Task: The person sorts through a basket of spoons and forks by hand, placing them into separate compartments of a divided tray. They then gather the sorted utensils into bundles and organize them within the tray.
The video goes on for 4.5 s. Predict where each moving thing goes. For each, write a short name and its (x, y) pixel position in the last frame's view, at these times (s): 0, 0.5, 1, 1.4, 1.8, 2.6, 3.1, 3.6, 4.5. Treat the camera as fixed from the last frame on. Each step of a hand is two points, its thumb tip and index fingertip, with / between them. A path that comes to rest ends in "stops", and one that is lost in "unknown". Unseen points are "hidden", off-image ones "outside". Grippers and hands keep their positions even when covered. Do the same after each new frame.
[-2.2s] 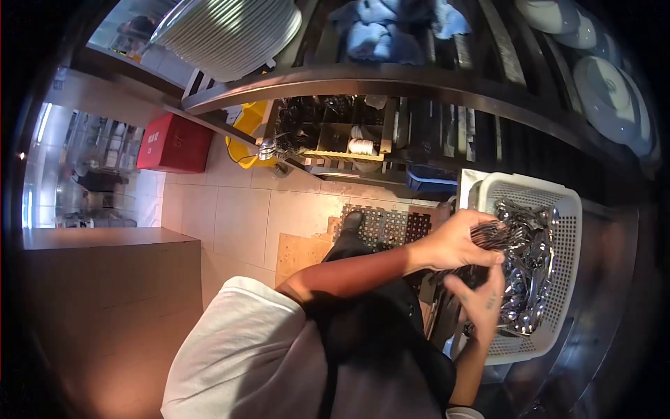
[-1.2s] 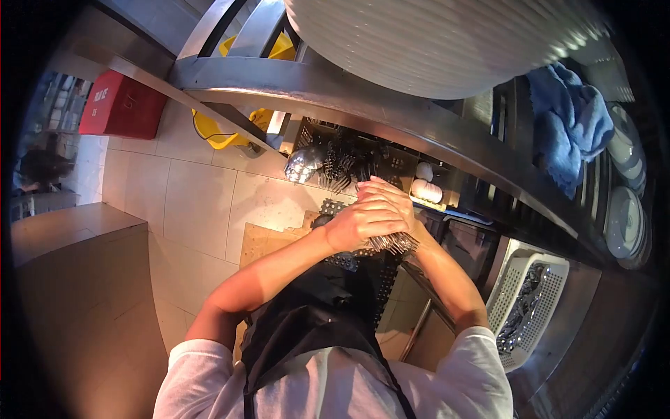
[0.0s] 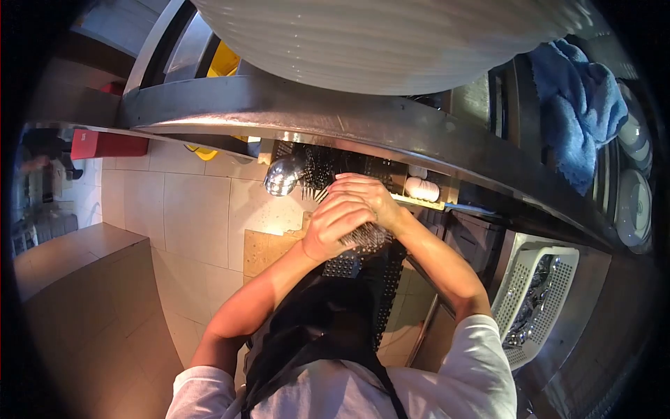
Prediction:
bundle of metal forks: (364, 233) (360, 190) (347, 189) (348, 186) (346, 185) (345, 185) (354, 188) (348, 172) (351, 172)
left hand: (373, 234)/(372, 217) (365, 198)/(365, 175) (360, 198)/(359, 177) (358, 196)/(358, 176) (352, 207)/(342, 161) (344, 206)/(314, 139) (359, 208)/(361, 163) (350, 201)/(317, 146) (290, 178)/(299, 176)
right hand: (344, 212)/(333, 196) (350, 202)/(342, 172) (391, 192)/(390, 179) (362, 183)/(358, 171) (358, 196)/(362, 160) (379, 186)/(380, 177) (344, 218)/(360, 169) (335, 177)/(344, 153) (340, 186)/(341, 168)

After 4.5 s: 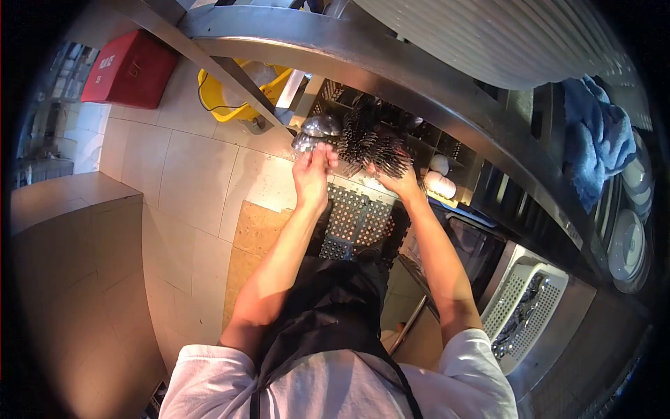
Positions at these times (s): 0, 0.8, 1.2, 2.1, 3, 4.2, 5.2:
bundle of metal forks: (379, 154) (366, 150) (366, 146) (387, 150) (379, 150) (371, 140) (371, 140)
bunch of metal spoons: (316, 133) (322, 115) stops
left hand: (322, 144)/(330, 145) (354, 185)/(349, 115) (369, 174)/(352, 111) (379, 157)/(377, 112) (381, 170)/(381, 126) (339, 216)/(323, 168) (383, 175)/(393, 162)
right hand: (365, 165)/(369, 148) (361, 168)/(371, 128) (363, 154)/(363, 126) (375, 148)/(372, 138) (370, 162)/(374, 145) (418, 200)/(429, 186) (425, 175)/(422, 176)

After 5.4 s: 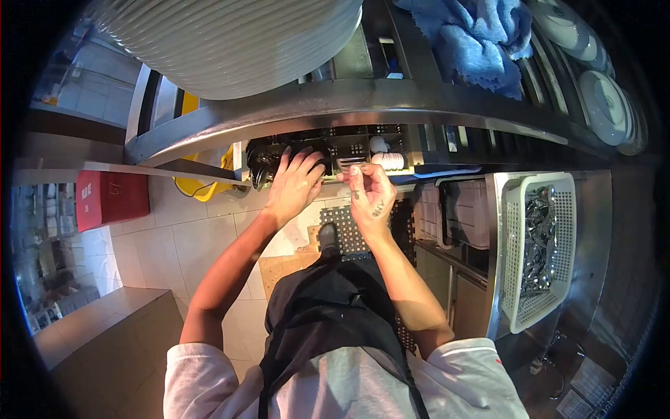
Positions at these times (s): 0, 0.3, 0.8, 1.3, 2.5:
single metal fork: (351, 162) (326, 149) hidden hidden hidden
left hand: (319, 182)/(322, 167) (318, 188)/(321, 170) (321, 195)/(321, 171) (358, 226)/(361, 207) (331, 159)/(329, 151)
right hand: (354, 169)/(353, 174) (325, 152)/(327, 150) (339, 165)/(337, 158) (410, 246)/(407, 240) (518, 255)/(516, 249)

